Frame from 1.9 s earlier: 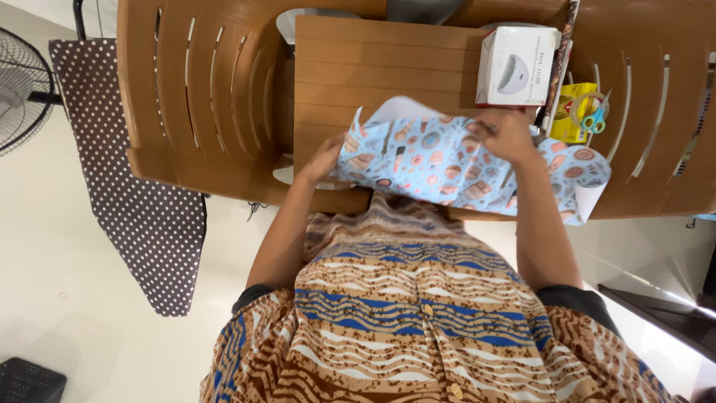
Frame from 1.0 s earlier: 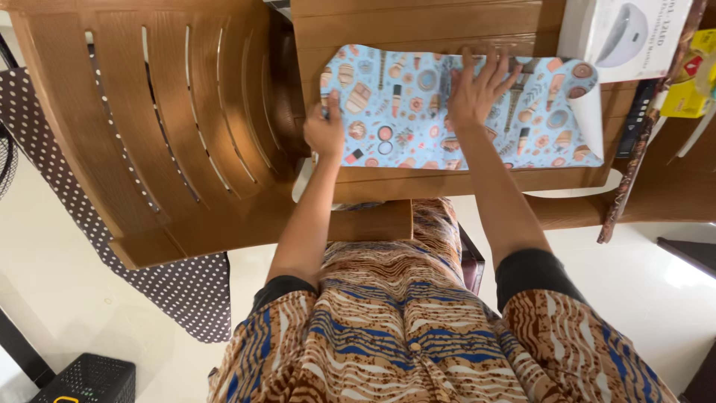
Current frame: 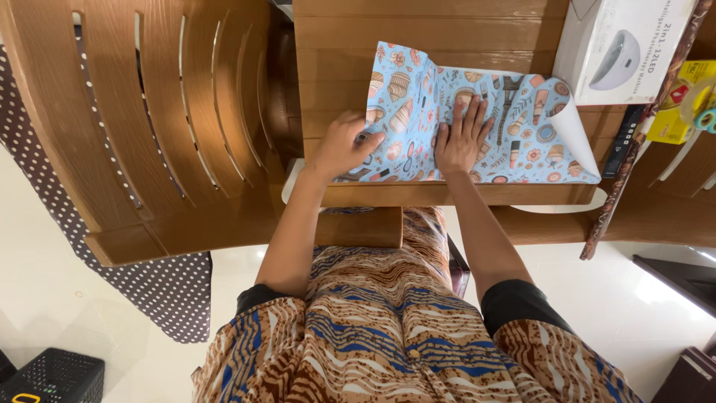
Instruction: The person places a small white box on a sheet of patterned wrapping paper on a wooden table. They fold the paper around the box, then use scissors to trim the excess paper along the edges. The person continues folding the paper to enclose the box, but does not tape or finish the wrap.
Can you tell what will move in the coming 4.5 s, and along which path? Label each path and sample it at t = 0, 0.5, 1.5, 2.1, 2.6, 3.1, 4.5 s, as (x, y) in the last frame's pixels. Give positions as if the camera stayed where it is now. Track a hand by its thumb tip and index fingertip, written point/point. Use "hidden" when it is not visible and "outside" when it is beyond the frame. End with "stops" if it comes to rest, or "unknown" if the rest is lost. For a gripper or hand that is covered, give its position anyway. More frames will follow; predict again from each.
light blue patterned wrapping paper: (475, 123) (463, 123) (453, 122) (446, 119) (446, 119) (446, 119) (437, 130)
left hand: (384, 139)/(374, 134) (354, 137)/(345, 111) (331, 123)/(317, 100) (343, 86)/(322, 63) (361, 151)/(357, 123) (353, 154)/(346, 126) (359, 161)/(333, 122)
right hand: (444, 125)/(461, 98) (444, 123)/(460, 99) (445, 122)/(461, 97) (442, 121)/(457, 96) (437, 120)/(454, 95) (402, 89)/(399, 73) (327, 61)/(329, 46)

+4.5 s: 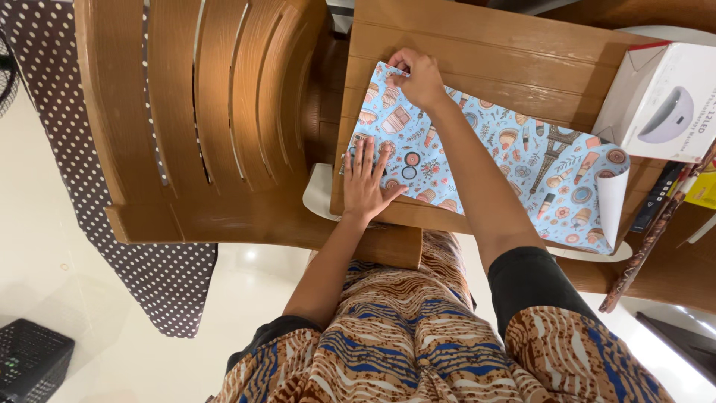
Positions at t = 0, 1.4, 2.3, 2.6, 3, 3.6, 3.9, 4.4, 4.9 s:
light blue patterned wrapping paper: (487, 162) (475, 143) (441, 129) (430, 124) (422, 119) (424, 118) (422, 120) (415, 122) (420, 129)
left hand: (406, 186)/(387, 144) (402, 178)/(379, 136) (404, 150)/(400, 118) (454, 177)/(465, 152) (436, 174)/(444, 148) (435, 175)/(444, 147) (434, 176)/(442, 147) (464, 187)/(446, 140) (450, 186)/(452, 144)
right hand: (389, 81)/(393, 67) (452, 193)/(458, 171) (478, 182)/(503, 161) (483, 184)/(502, 160) (545, 206)/(576, 196) (575, 178)/(583, 170) (592, 156)/(591, 159) (571, 166)/(581, 159) (447, 196)/(466, 165)

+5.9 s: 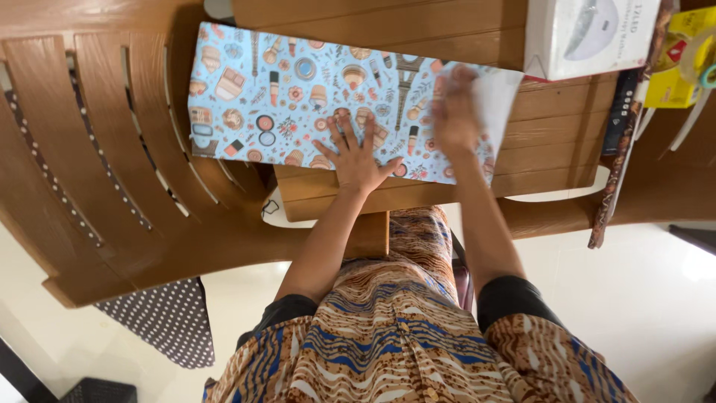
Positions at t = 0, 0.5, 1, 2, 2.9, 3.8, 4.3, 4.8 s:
light blue patterned wrapping paper: (347, 109) (343, 103) (352, 101) (370, 106) (382, 98) (372, 61) (371, 72) (381, 82)
left hand: (400, 159)/(369, 115) (429, 131)/(431, 97) (265, 58)/(238, 23) (399, 144)/(402, 110) (365, 124)/(360, 92) (388, 121)/(383, 89) (406, 110)/(388, 80) (330, 31)/(314, 28)
right hand: (434, 103)/(446, 76) (458, 100)/(482, 73) (461, 101)/(488, 76) (391, 160)/(400, 128) (492, 114)/(521, 105) unknown

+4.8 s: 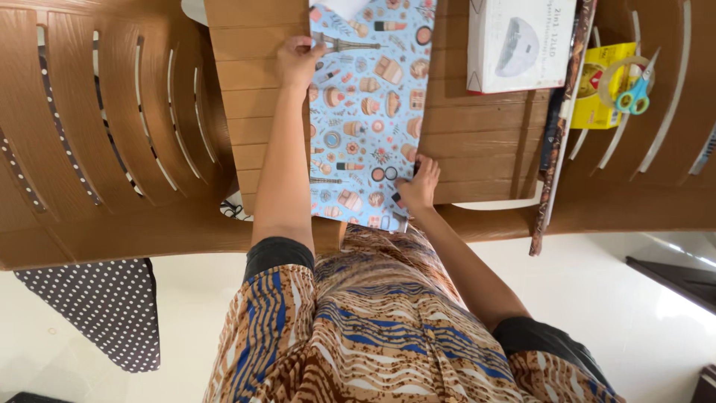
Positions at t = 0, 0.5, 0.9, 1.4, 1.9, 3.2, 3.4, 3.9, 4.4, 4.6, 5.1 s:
light blue patterned wrapping paper: (369, 95) (372, 82) (371, 86) (354, 69) (345, 49) outside stops
blue-handled scissors: (638, 92) (638, 92) (638, 92) (638, 92) (638, 92) (670, 3) outside (579, 45) (433, 73) (438, 76) (431, 142)
left hand: (324, 46)/(308, 43) (311, 36)/(308, 15) (277, 108)/(261, 86) (359, 106)/(358, 87) (379, 120)/(386, 92) (416, 27)/outside (414, 16)/outside (406, 16)/outside (400, 107)/(396, 78) (404, 115)/(400, 82) (397, 113)/(397, 102)
right hand: (399, 180)/(417, 157) (404, 162)/(416, 153) (399, 171)/(407, 161) (395, 129)/(413, 113) (384, 132)/(392, 103) (657, 19)/(679, 14) (655, 11)/(675, 6) (563, 55)/(581, 38) (419, 84)/(435, 72) (426, 84)/(439, 72) (428, 157)/(423, 144)

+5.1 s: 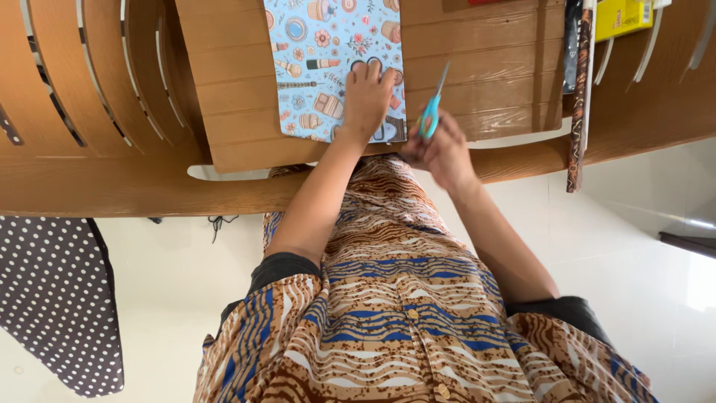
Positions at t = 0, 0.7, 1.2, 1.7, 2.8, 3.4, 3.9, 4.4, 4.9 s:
light blue patterned wrapping paper: (336, 45) (338, 59) (336, 59) (336, 54) (335, 43) (336, 35) stops
blue-handled scissors: (432, 110) (410, 171) (409, 167) (408, 150) (405, 144) (404, 134) (404, 128) stops
left hand: (391, 87)/(390, 73) (389, 143)/(389, 129) (391, 133)/(389, 122) (394, 112)/(397, 81) (402, 117)/(402, 80) (398, 114)/(404, 81) stops
right hand: (431, 124)/(424, 113) (411, 185)/(402, 174) (405, 183)/(422, 168) (402, 171)/(422, 164) (398, 162)/(416, 156) (399, 154)/(417, 148) (399, 148)/(418, 138) (401, 144)/(419, 133) (398, 139)/(417, 126)

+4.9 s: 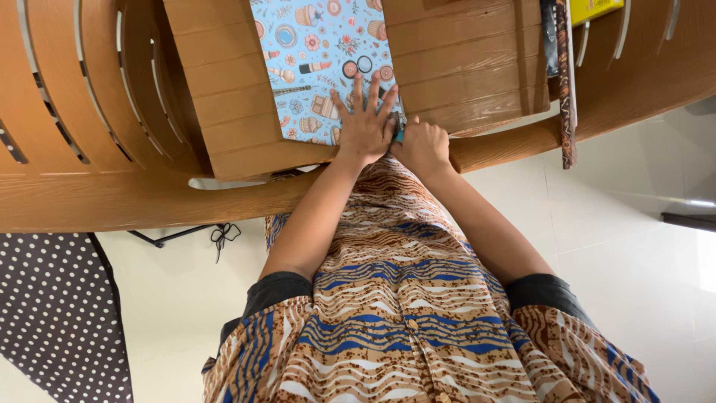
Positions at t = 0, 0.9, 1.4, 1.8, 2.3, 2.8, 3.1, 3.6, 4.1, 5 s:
light blue patterned wrapping paper: (327, 49) (324, 53) (327, 51) (346, 64) (347, 65) (342, 69) (345, 71) (343, 73) (344, 71) (336, 61)
blue-handled scissors: (401, 130) (399, 122) (422, 134) (481, 87) (489, 98) stops
left hand: (392, 121)/(395, 88) (389, 123)/(392, 90) (393, 121)/(391, 86) (356, 100)/(336, 65) (314, 130)/(302, 122) (311, 127)/(302, 125) (308, 129)/(296, 117) (292, 129)/(290, 111) (318, 154)/(288, 128) (404, 114)/(388, 77)
right hand: (397, 144)/(416, 130) (396, 134)/(416, 127) (426, 146)/(442, 136) (483, 95)/(492, 95) (406, 94)/(406, 67) (402, 94)/(402, 68) (404, 91)/(403, 67) (404, 91)/(403, 66) (404, 89)/(402, 65) (421, 84)/(421, 64)

